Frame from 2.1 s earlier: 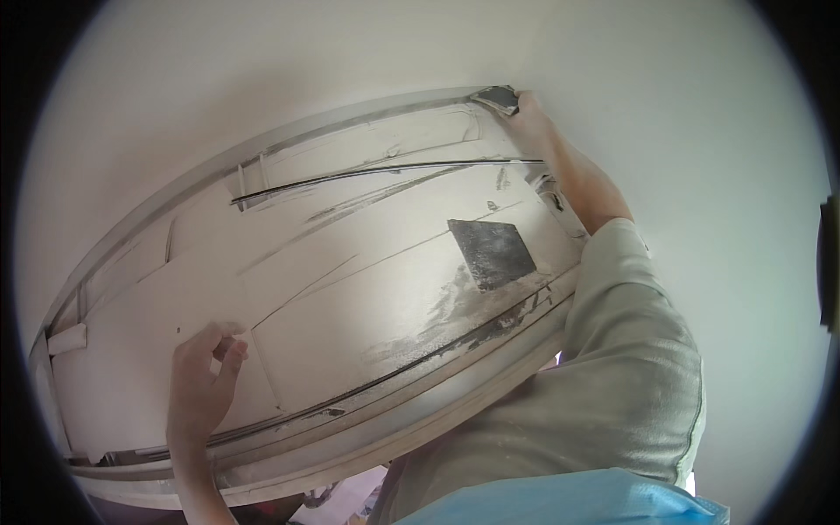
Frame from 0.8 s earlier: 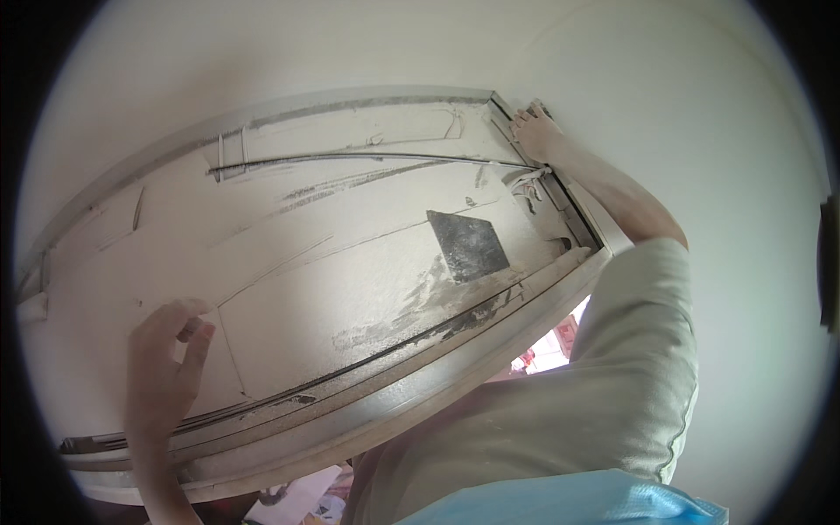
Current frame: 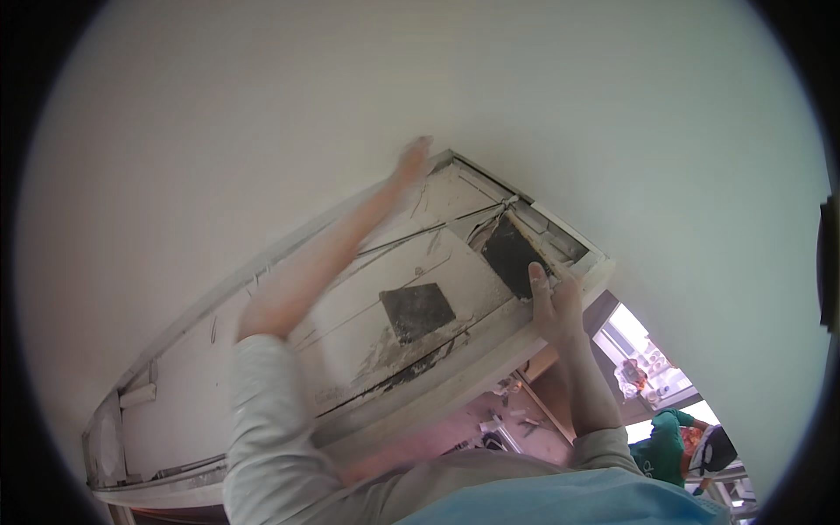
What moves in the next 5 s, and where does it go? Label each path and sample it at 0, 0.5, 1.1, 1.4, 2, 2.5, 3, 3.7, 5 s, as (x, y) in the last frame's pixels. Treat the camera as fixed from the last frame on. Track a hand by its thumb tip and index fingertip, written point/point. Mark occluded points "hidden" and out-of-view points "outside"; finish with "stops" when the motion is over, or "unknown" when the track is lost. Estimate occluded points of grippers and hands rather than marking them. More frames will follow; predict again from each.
black folded sandpaper pad: (514, 253) (524, 253) (518, 258) (521, 256) (520, 261) (525, 260) (528, 260) (463, 110) (465, 135)
left hand: (428, 166)/(419, 153) (444, 137)/(430, 141) (436, 32)/(431, 46) outside (455, 82)/(434, 89) (461, 118)/(449, 130) (467, 85)/(455, 84) (300, 377)/(300, 341) (254, 414)/(252, 379)
right hand: (535, 264)/(529, 253) (542, 265)/(532, 266) (535, 268)/(530, 274) (535, 265)/(530, 270) (537, 270)/(536, 287) (544, 266)/(544, 287) (548, 259)/(541, 278) (484, 114)/(451, 99) (479, 131)/(457, 137)

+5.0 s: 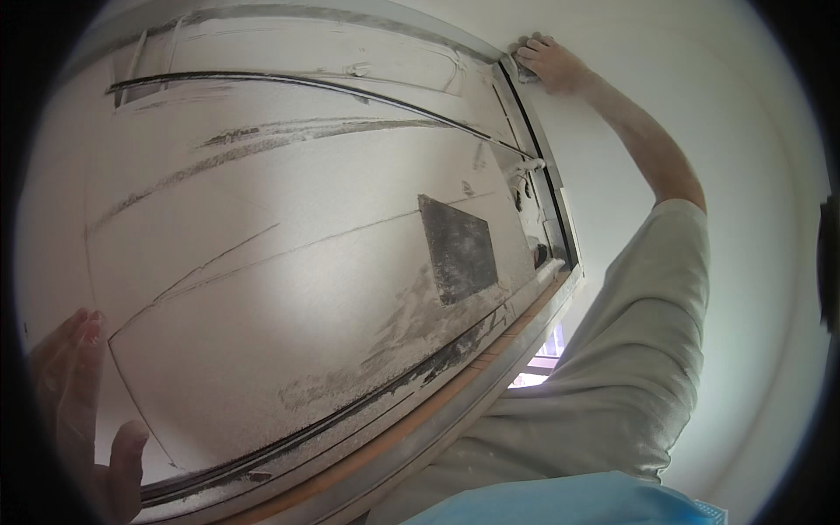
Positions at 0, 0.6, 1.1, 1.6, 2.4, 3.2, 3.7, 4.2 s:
black folded sandpaper pad: (529, 60) (546, 50) (704, 64) (654, 147) (744, 121) (641, 60) (573, 39) (716, 125)
left hand: (104, 402)/(86, 321) (106, 414)/(85, 336) (162, 435)/(118, 346) (534, 348)/(688, 125) (725, 106)/(760, 133) (721, 100)/(760, 110) (565, 53)/(586, 23) (690, 119)/(736, 126)
right hand: (545, 73)/(520, 53) (559, 68)/(536, 46) (698, 71)/(707, 58) (647, 169)/(649, 133) (708, 355)/(726, 343) unknown

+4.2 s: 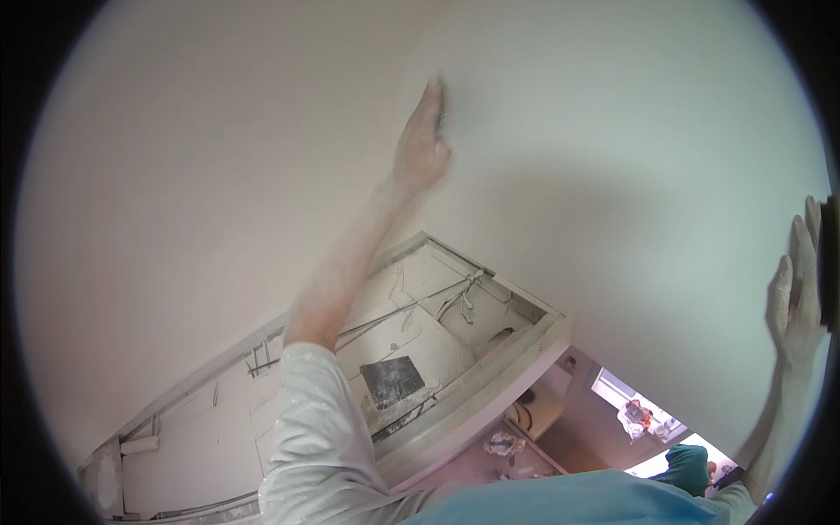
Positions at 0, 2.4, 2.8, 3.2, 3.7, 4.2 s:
black folded sandpaper pad: (440, 108) (426, 213) (420, 125) (524, 2) (412, 160) (417, 241)
left hand: (439, 138)/(432, 82) (431, 221)/(411, 198) (426, 152)/(415, 105) (515, 37)/outside (419, 171)/(399, 141) (410, 236)/(413, 237)

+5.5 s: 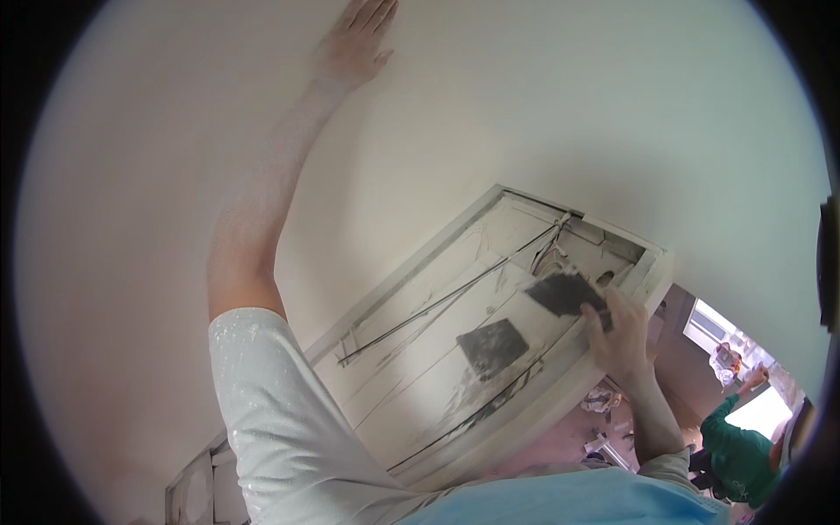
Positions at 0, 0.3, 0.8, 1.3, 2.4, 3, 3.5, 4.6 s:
black folded sandpaper pad: (567, 294) (562, 308) (557, 317) (557, 310) (558, 302) (557, 303) (556, 309) (571, 61)
left hand: (402, 43)/outside (437, 89)/(436, 47) (464, 152)/(459, 116) (441, 142)/(456, 105) outside (424, 51)/outside (451, 121)/(444, 83) (338, 148)/(351, 112)
right hand: (585, 312)/(598, 304) (587, 326)/(598, 315) (583, 330)/(593, 317) (581, 329)/(596, 323) (582, 320)/(598, 320) (577, 322)/(596, 320) (580, 329)/(595, 320) (568, 96)/(579, 92)

